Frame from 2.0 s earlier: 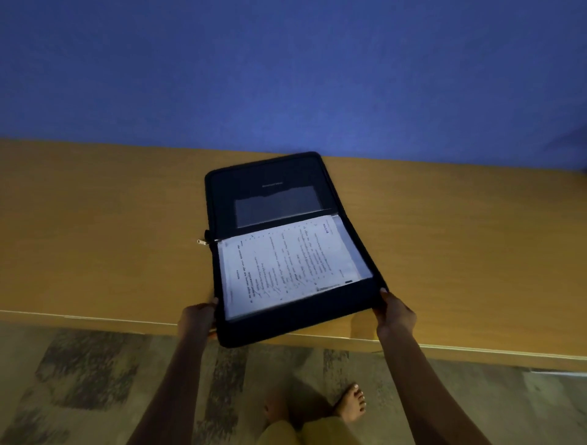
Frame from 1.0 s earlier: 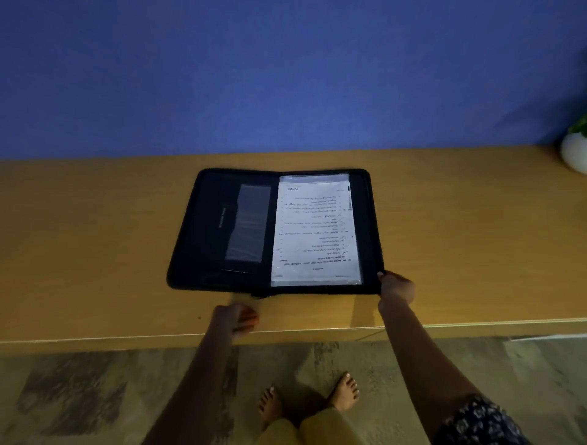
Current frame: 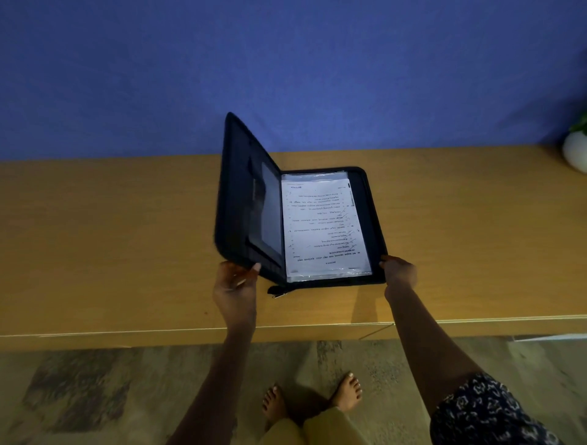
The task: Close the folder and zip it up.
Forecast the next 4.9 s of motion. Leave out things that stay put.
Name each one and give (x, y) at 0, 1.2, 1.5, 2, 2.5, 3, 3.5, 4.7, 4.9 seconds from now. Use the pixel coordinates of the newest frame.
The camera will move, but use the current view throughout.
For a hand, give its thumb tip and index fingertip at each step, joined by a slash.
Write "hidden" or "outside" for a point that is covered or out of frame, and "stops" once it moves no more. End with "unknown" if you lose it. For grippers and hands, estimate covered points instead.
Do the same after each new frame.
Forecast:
black zippered portfolio folder: (298, 223) (334, 224) (334, 224) (333, 223) (332, 224) (333, 224) (337, 221) stops
left hand: (259, 268)/(247, 262) (276, 295)/(280, 282) (280, 291)/(287, 284) (281, 298)/(289, 291) (280, 295)/(286, 286) (278, 296)/(285, 286) (336, 265)/(344, 249) (379, 259)/(399, 248) (380, 262)/(399, 249)
right hand: (383, 264)/(383, 258) (392, 279)/(394, 274) (326, 292)/(328, 291) (290, 300)/(293, 296) (302, 291)/(305, 291) (387, 289)/(391, 291) (394, 291)/(395, 283) (390, 221)/(389, 220) (383, 201)/(382, 200)

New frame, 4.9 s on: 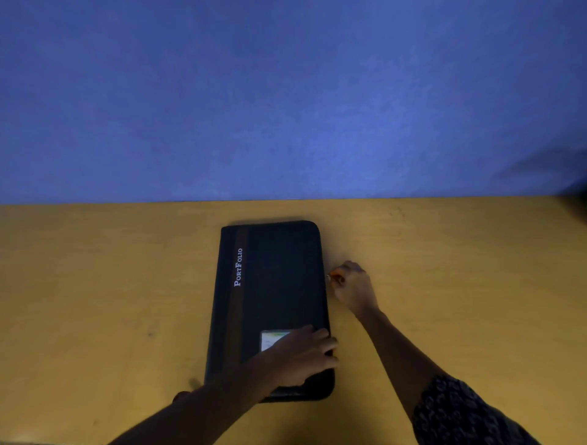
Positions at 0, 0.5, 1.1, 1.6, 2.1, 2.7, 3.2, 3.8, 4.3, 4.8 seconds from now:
black zippered portfolio folder: (271, 303) (273, 300) (273, 296) (274, 297) (271, 294) (260, 297) (266, 304) (270, 308) (266, 314) (197, 289)
left hand: (312, 373)/(339, 357) (288, 235)/(280, 219) (293, 231)/(288, 223) (291, 236)/(281, 220) (256, 251)/(227, 231) (249, 257)/(228, 231) (247, 272)/(229, 245) (222, 321)/(212, 307) (215, 318)/(209, 314) (143, 291)/(144, 284)
right hand: (333, 279)/(333, 276) (331, 281)/(328, 275) (329, 247)/(330, 243) (318, 222)/(316, 224) (294, 219)/(294, 217) (227, 218)/(233, 216) (248, 246)/(250, 231) (318, 315)/(331, 299) (316, 312)/(321, 306) (241, 287)/(251, 280)

